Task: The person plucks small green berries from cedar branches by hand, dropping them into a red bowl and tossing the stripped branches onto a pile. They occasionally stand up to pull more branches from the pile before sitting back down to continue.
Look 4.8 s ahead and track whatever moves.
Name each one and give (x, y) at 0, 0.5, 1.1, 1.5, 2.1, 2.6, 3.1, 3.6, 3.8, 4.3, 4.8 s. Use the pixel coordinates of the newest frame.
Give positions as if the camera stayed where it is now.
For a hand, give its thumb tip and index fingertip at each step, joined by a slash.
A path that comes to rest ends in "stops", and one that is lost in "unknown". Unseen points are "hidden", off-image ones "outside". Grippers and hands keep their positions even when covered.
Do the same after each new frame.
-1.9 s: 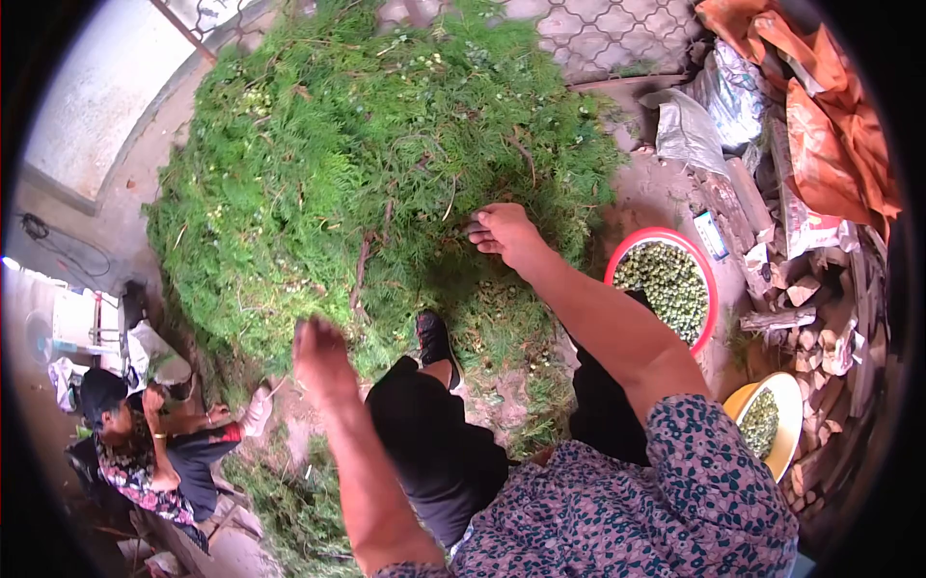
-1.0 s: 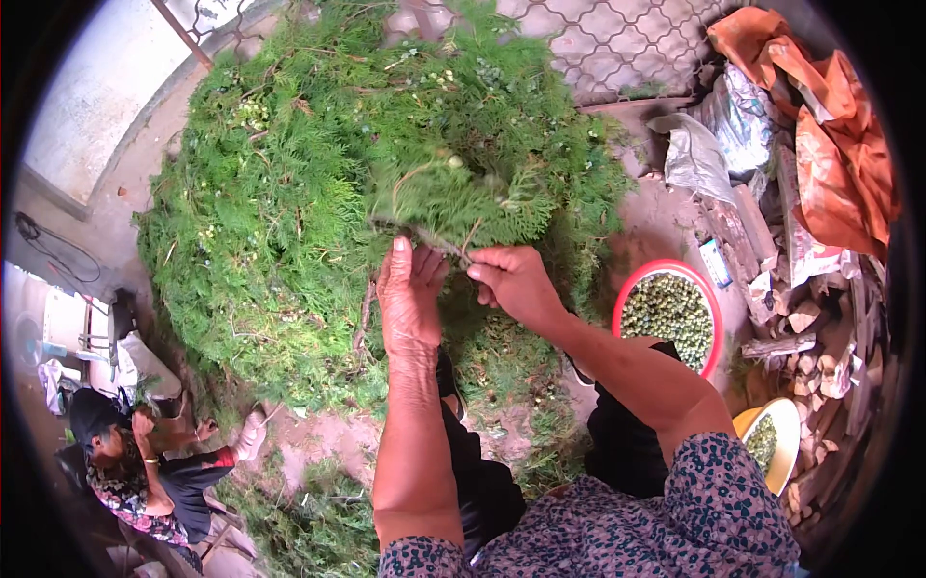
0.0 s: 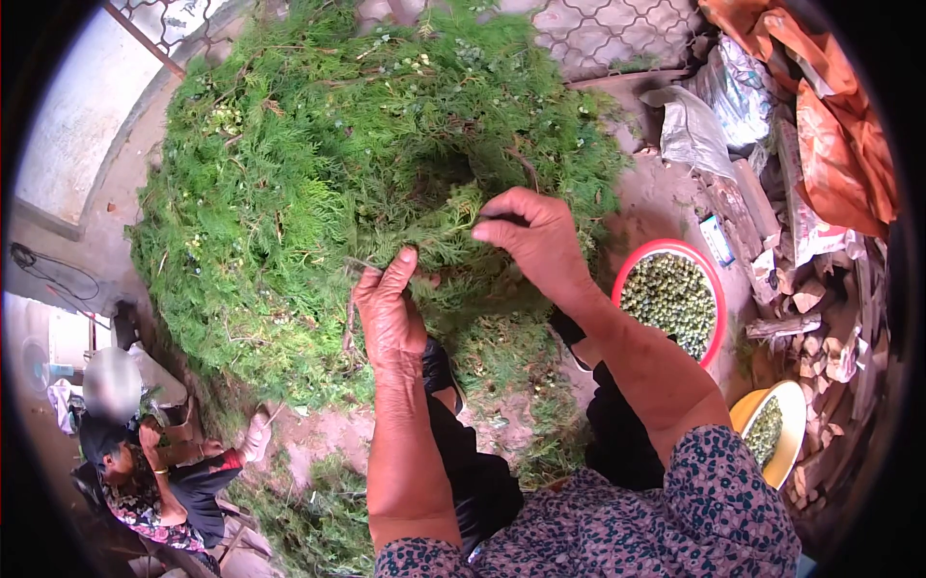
leafy cedar sprig: (427, 236) (428, 257) (415, 245) (410, 244) (425, 246) (442, 236) (445, 231) (433, 247) (434, 253) stops
left hand: (401, 248)/(398, 253) (346, 255)/(357, 260) (457, 266)/(454, 256) (442, 258)/(440, 249) (346, 256)/(363, 248) (376, 258)/(402, 250) (455, 255)/(426, 231) (430, 260)/(415, 252) (436, 266)/(420, 253) (453, 256)/(437, 245) (454, 262)/(442, 255)
right hand: (478, 230)/(483, 219) (548, 174)/(546, 168) (488, 226)/(480, 226) (498, 240)/(496, 250) (464, 268)/(465, 271) (466, 253)/(468, 261) (474, 254)/(473, 239) (487, 232)/(479, 223) (491, 219)/(482, 211) (466, 247)/(462, 237) (484, 231)/(473, 224)

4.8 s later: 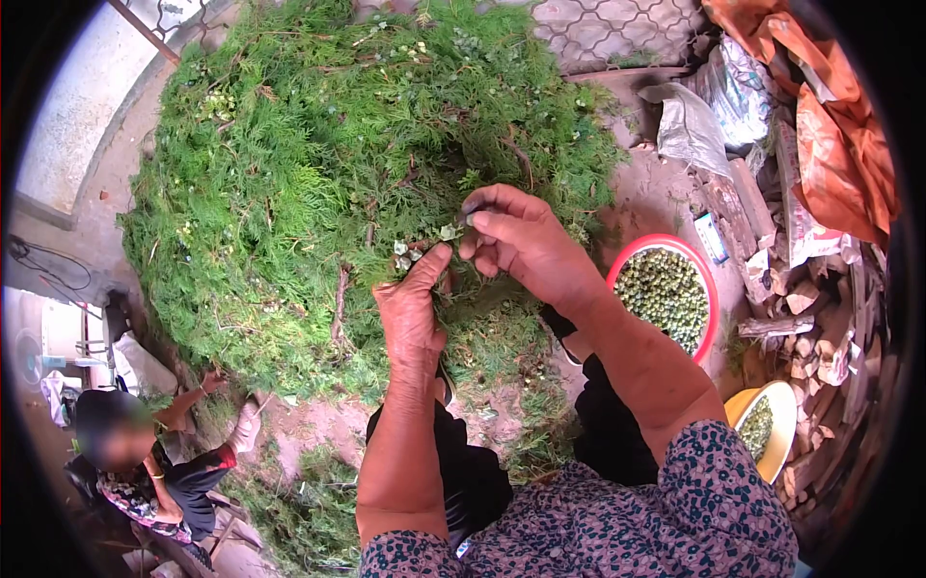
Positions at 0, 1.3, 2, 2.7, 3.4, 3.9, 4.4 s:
leafy cedar sprig: (427, 249) (442, 239) (443, 243) (435, 243) (438, 249) (419, 267) (365, 303)
handful of green cedar berries: hidden hidden hidden hidden (496, 222) (673, 262) hidden
left hand: (446, 251)/(433, 243) (463, 268)/(463, 253) (456, 251)/(454, 247) (450, 251)/(444, 241) (440, 251)/(435, 248) (343, 267)/(348, 261) (299, 332)/(298, 321)
right hand: (477, 219)/(466, 212) (472, 237)/(462, 232) (487, 214)/(476, 210) (477, 227)/(470, 231) (500, 212)/(495, 213) (675, 269)/(667, 259) (718, 284)/(714, 276)

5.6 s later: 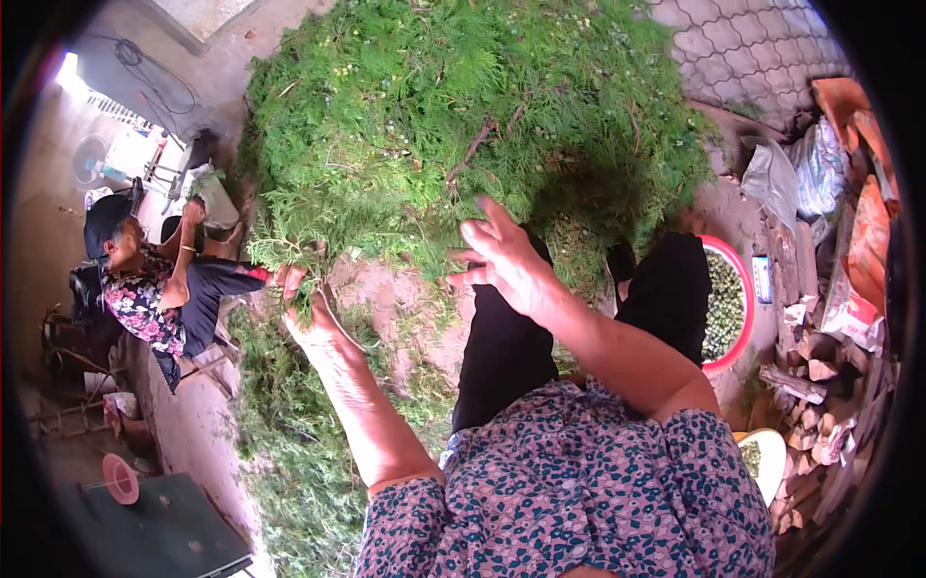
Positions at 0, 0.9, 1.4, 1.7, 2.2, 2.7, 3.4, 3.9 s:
leafy cedar sprig: (307, 246) (265, 504) hidden hidden hidden hidden hidden hidden
thin bare forked twig: hidden hidden hidden hidden hidden hidden (568, 108) (496, 124)
left hand: (285, 291)/(279, 285) (268, 532)/(273, 536) (314, 442)/(314, 440) (405, 254)/(409, 248) (515, 127)/(503, 124) (564, 98)/(565, 79) (540, 102)/(531, 106) (403, 160)/(409, 161)
right hand: (463, 231)/(473, 211) (510, 203)/(506, 195) (545, 178)/(546, 183) (594, 177)/(591, 178) (623, 175)/(618, 176) (624, 176)/(620, 174) (635, 176)/(629, 176) (612, 179)/(605, 180)

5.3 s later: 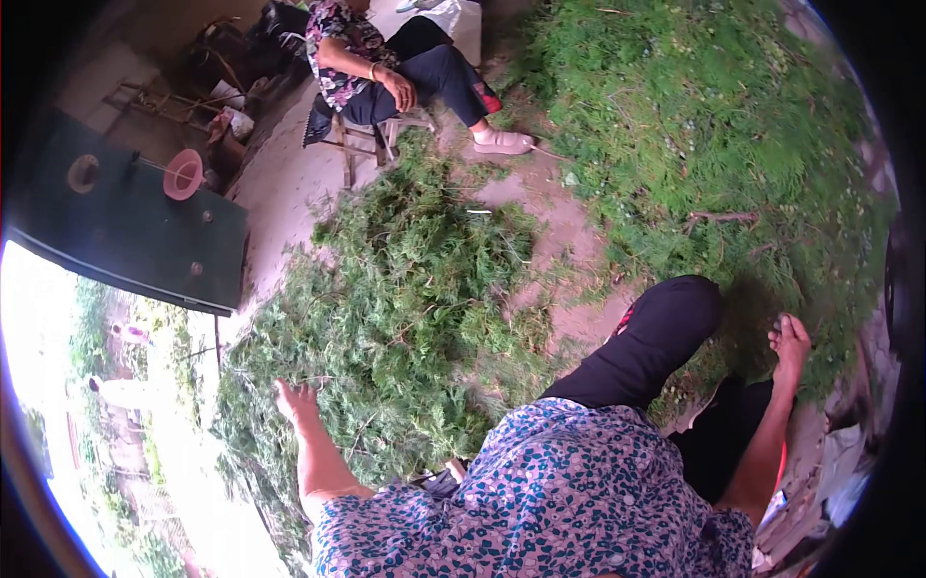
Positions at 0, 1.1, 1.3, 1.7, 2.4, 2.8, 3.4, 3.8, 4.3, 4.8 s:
cedar branch with berries: hidden hidden hidden hidden hidden hidden (819, 267) (819, 267) (837, 257) (829, 263)
left hand: (277, 377)/(288, 380) (656, 317)/(669, 315) (662, 320)/(676, 319) (670, 328)/(685, 326) (681, 334)/(692, 327) (765, 298)/(764, 299) (771, 212)/(776, 217) (786, 216)/(788, 220) (796, 221)/(797, 225) (822, 264)/(818, 264)
right hand: (785, 317)/(782, 314) (766, 304)/(764, 302) (767, 307)/(764, 306) (773, 312)/(771, 308) (769, 315)/(766, 315) (768, 324)/(769, 320) (816, 304)/(813, 300) (833, 278)/(838, 278) (848, 267)/(851, 264) (833, 277)/(830, 276)

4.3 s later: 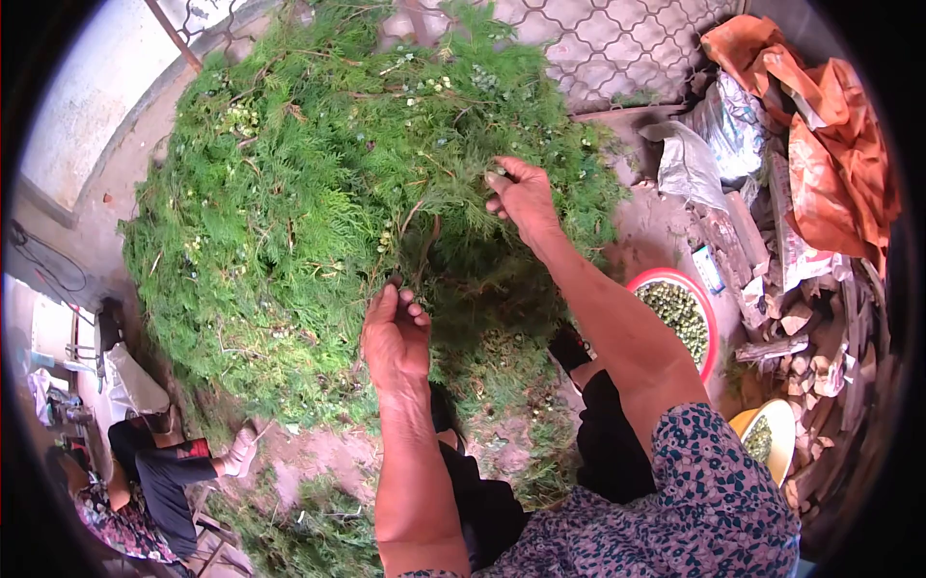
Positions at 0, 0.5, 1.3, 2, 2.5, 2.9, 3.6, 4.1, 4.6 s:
cedar branch with berries: (470, 185) (468, 224) (484, 233) (482, 233) (478, 241) (470, 251) (481, 253) (485, 246) (470, 237)
left hand: (385, 287)/(393, 280) (460, 262)/(460, 256) (485, 254)/(481, 253) (497, 259)/(490, 262) (464, 253)/(463, 254) (453, 254)/(437, 235) (489, 266)/(479, 255) (486, 264)/(482, 256) (466, 248)/(455, 247)
right hand: (489, 178)/(489, 163) (486, 244)/(484, 242) (506, 257)/(502, 255) (494, 245)/(492, 241) (531, 214)/(518, 220) (507, 267)/(503, 261) (512, 250)/(516, 243) (505, 256)/(504, 257) (529, 236)/(522, 232)

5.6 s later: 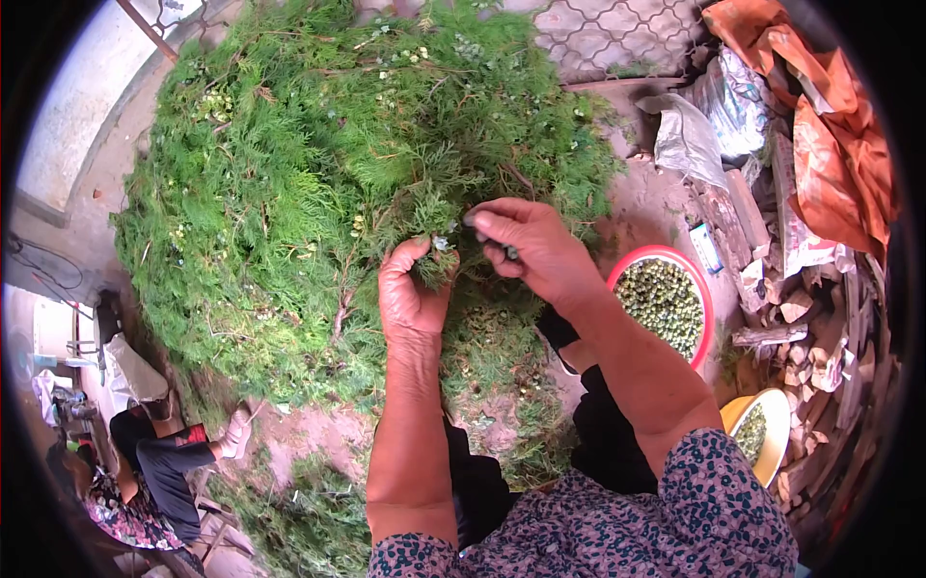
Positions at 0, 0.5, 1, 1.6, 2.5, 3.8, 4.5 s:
cedar branch with berries: (431, 214) (438, 219) (438, 215) (454, 216) (472, 276) hidden hidden
cedar sprig with a berry cluster: hidden hidden hidden hidden (446, 203) (446, 163) (402, 223)
left hand: (416, 240)/(413, 234) (447, 244)/(442, 233) (446, 233)/(437, 226) (466, 261)/(458, 244) (487, 310)/(470, 299) (413, 247)/(413, 232) (413, 244)/(413, 254)
right hand: (482, 217)/(475, 218) (464, 232)/(462, 226) (459, 248)/(463, 244) (617, 223)/(617, 220) (470, 215)/(488, 211) (469, 203)/(462, 198) (436, 256)/(434, 257)

